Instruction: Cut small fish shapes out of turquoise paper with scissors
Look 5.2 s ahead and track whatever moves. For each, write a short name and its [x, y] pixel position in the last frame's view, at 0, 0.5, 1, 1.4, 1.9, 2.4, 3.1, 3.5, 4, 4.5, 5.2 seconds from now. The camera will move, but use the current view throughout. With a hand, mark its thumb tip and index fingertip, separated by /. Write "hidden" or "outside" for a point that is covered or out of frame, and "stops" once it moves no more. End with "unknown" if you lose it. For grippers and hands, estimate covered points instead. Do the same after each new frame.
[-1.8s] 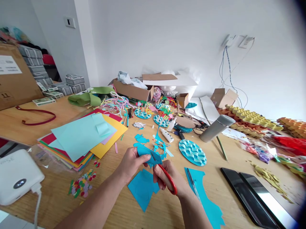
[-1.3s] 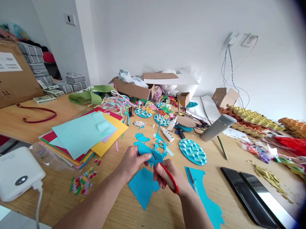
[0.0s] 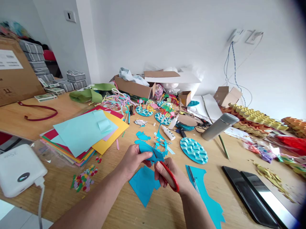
left hand: [154, 153]/[155, 156] [155, 153]/[154, 156] [155, 154]/[155, 157] [154, 154]/[154, 157] [154, 153]/[154, 156] [146, 143]/[149, 153] [152, 151]/[150, 153] [154, 151]/[152, 154] [154, 152]/[152, 155] [154, 154]/[154, 156] [153, 152]/[154, 154]

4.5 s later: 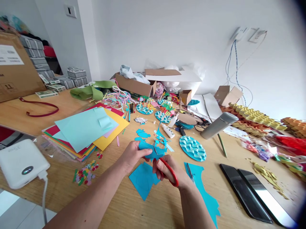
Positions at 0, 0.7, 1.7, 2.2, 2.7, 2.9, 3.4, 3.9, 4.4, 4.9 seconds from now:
right hand: [155, 161]/[155, 175] [157, 163]/[155, 175] [157, 165]/[157, 176] [157, 165]/[157, 173] [156, 162]/[156, 173] [156, 161]/[156, 172] [155, 161]/[155, 173] [155, 160]/[156, 172] [156, 163]/[156, 175] [152, 175]/[154, 173]

